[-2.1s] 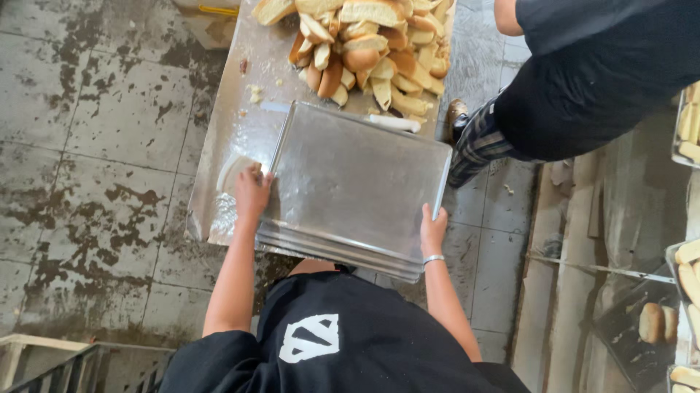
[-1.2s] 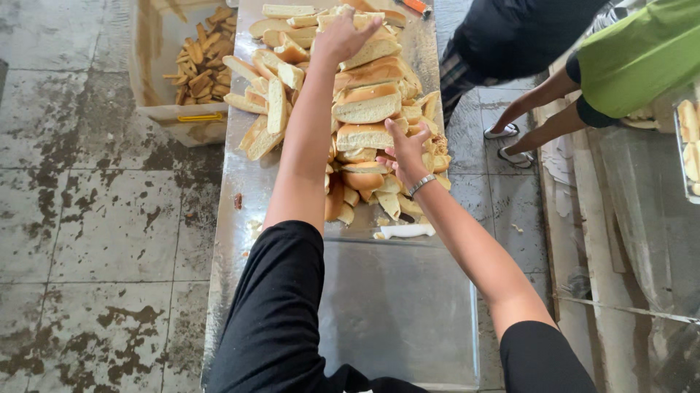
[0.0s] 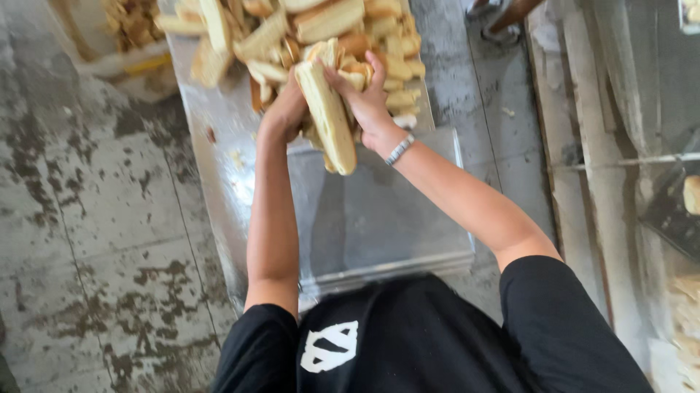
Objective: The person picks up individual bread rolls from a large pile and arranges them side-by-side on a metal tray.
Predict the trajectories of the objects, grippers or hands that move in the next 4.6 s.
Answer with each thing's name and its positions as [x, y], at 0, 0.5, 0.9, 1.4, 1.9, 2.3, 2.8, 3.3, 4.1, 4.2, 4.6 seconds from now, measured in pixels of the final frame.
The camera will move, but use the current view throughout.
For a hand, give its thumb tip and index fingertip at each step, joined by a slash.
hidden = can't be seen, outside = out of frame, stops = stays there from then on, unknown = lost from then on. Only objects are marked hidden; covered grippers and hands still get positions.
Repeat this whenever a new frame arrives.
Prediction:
square-ended bread slice: hidden [383, 224] [397, 209] [405, 168] [413, 160] [420, 162] stops
pale bread slice: hidden [330, 232] [331, 202] [389, 174] [401, 174] stops
golden-crusted bread slice: hidden [365, 216] [365, 216] [365, 216] [376, 222] [362, 172] [380, 165] stops
long pale bread slice: hidden [387, 239] [387, 239] [387, 239] [387, 239] [387, 239] [414, 229] [370, 171] stops
yellowish bread slice: hidden hidden hidden [336, 210] [336, 210] [336, 210] [336, 210] [336, 210] [330, 197] [331, 209] [327, 173]
pale flat bread slice: hidden hidden [354, 238] [354, 238] [354, 238] [354, 238] [354, 238] [354, 238] [354, 238] [352, 235] [365, 256]
left hand: [321, 76]/[320, 71] [303, 247]/[293, 241] [330, 197]/[313, 181] [386, 162]/[372, 150] [392, 211]/[374, 187] [354, 172]/[349, 160] [390, 182]/[366, 164] [383, 194]/[367, 181] [335, 202]/[320, 183] [324, 211]/[319, 191] [326, 160]/[315, 150]
right hand: [333, 82]/[367, 64] [380, 235]/[393, 218] [408, 210]/[407, 203] [408, 166]/[414, 148] [389, 181]/[384, 159] [400, 185]/[401, 162] [412, 233]/[434, 210] [406, 180]/[410, 164] [368, 196]/[372, 178] [354, 224]/[367, 195] [370, 252]/[379, 225]

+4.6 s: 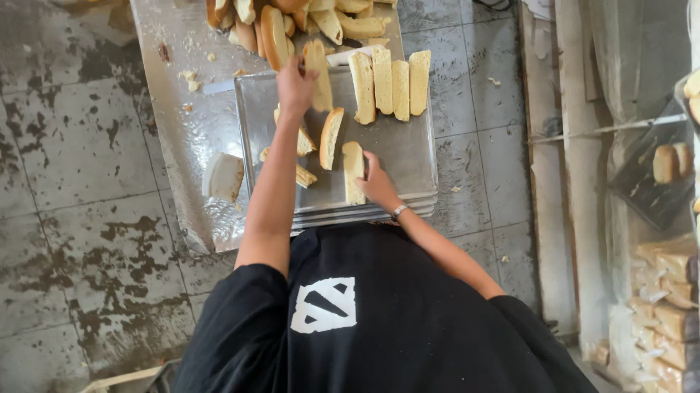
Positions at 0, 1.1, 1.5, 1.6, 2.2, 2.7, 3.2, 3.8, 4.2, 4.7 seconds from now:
yellowish bread slice: [317, 74] [335, 66] stops
golden-edged bread slice: [330, 138] [314, 91] [315, 83] [315, 80] [317, 68] stops
pale flat bread slice: [353, 172] [368, 172] [316, 103] [299, 94] [297, 73] stops
tapered bread slice: [302, 136] [302, 136] [282, 128] [280, 128] [274, 92] [276, 75] stops
narrow bread slice: [293, 170] [293, 170] [293, 170] [293, 170] [293, 170] [278, 145] [262, 99] [258, 82] stops
rounded bread slice: [273, 37] [273, 37] [273, 37] [273, 37] [273, 37] [273, 37] [273, 37] [244, 25] [222, 95] hidden
left hand: [315, 72]/[304, 60] [308, 87]/[297, 81] [301, 126]/[283, 120] [299, 136]/[271, 115] [272, 98]/[262, 86] [279, 153]/[275, 136] [258, 101]/[247, 89] [246, 41]/[234, 38] [226, 105]/[212, 97] [253, 51]/[222, 21]
right hand: [357, 177]/[367, 150] [375, 178]/[380, 156] [327, 121]/[337, 86] [307, 105]/[313, 65] [293, 102]/[295, 67] [311, 99]/[326, 65] [321, 98]/[341, 68] [328, 105]/[330, 83] [285, 104]/[278, 84] [269, 123]/[260, 92]

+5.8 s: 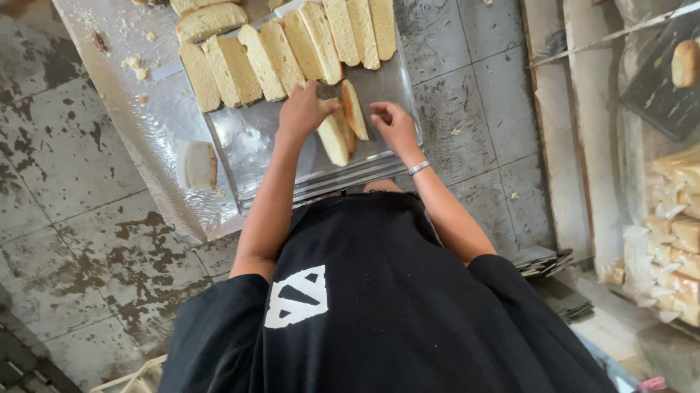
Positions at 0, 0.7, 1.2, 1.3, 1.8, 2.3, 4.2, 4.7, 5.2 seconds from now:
oval bread slice: [353, 109] [353, 109] [355, 98] [369, 94] [384, 67] [382, 69] [364, 62] stops
brown-edged bread slice: [343, 129] [332, 110] [332, 110] [332, 110] [329, 103] [361, 81] [351, 73] stops
pale oval bread slice: [331, 138] [315, 110] stops
split bread roll piece: hidden hidden hidden hidden hidden hidden hidden [272, 74] [297, 93]
slim bread slice: hidden hidden hidden hidden hidden hidden hidden [274, 113] [347, 101]
left hand: [339, 108]/[315, 84] [344, 21]/outside [364, 96]/[344, 79] [371, 89]/[354, 74] [337, 117]/[320, 108] [355, 80]/[347, 73] unknown
right hand: [372, 117]/[371, 107] [374, 69]/[354, 5] [386, 75]/[386, 67] [384, 84]/[386, 68] [390, 73]/[400, 40] [386, 73]/[390, 40] [389, 91]/[388, 86] [307, 85]/[308, 62] [375, 75]/[383, 60]

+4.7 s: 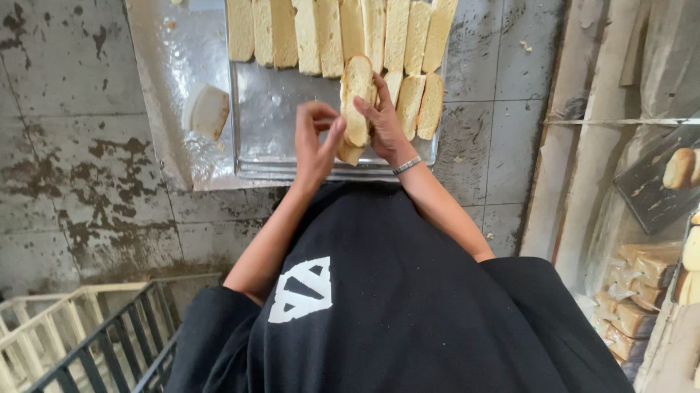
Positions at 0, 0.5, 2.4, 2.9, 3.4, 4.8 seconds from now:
split bread roll piece: [358, 96] [359, 109] hidden [375, 107] stops
slim bread slice: [351, 142] [409, 137] [365, 122] [357, 108] stops
cut bread roll piece: hidden [416, 124] [346, 113] stops
orange-crusted bread slice: hidden hidden hidden hidden [277, 49] [304, 112]
left hand: [348, 122]/[330, 106] [351, 109]/[344, 104] [302, 41]/[295, 27] unknown
right hand: [360, 95]/[365, 68] [425, 106]/[436, 91] [356, 96]/[357, 80] [346, 88]/[346, 82] [334, 148]/[327, 106] outside

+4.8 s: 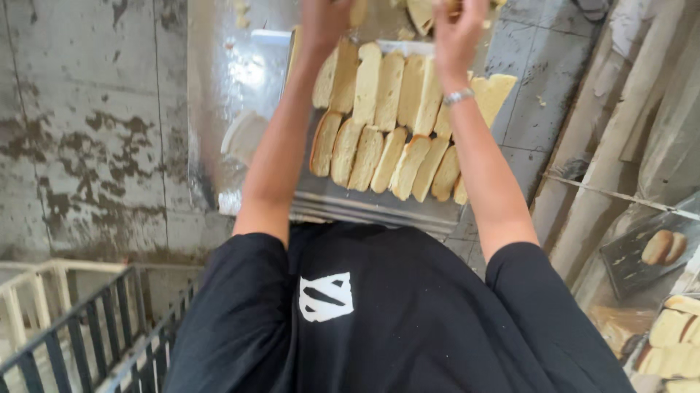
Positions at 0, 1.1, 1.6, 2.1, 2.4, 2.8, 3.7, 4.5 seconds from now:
long oval bread slice: hidden [254, 106] [284, 137] [294, 123] [298, 114] stops
golden bread roll half: hidden [282, 126] [336, 150] [381, 178] [400, 173] [431, 185] [389, 178] [351, 173]
thin bread slice: hidden hidden hidden hidden hidden hidden [327, 50] [328, 159]
right hand: outside [285, 130]/[279, 95] [331, 146]/[337, 128] [383, 170]/[390, 159] [408, 169]/[415, 158] [443, 182]/[447, 171] [396, 162]/[399, 148] [331, 148]/[339, 127]

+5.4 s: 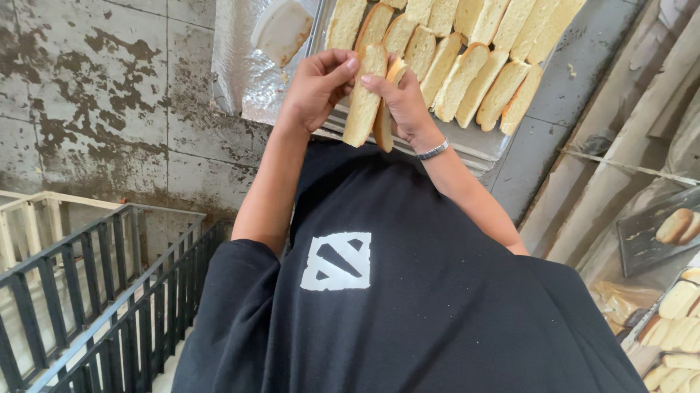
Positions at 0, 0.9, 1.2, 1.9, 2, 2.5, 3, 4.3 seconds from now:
golden bread roll half: [387, 107] [399, 100] [401, 100] [384, 112] [385, 112] [459, 147] [460, 148] [483, 149]
thin bread slice: [364, 95] [380, 77] [393, 66] [297, 13] [291, 19] [307, 22] [359, 19] [370, 44]
left hand: [356, 63]/[359, 62] [321, 36]/[319, 38] unknown
right hand: [368, 79]/[369, 58] [390, 62]/[394, 48] [411, 55]/[425, 37] [390, 63]/[389, 62] [399, 70]/[390, 65] [472, 146]/[483, 140] [476, 156]/[487, 153] [495, 139]/[499, 136]

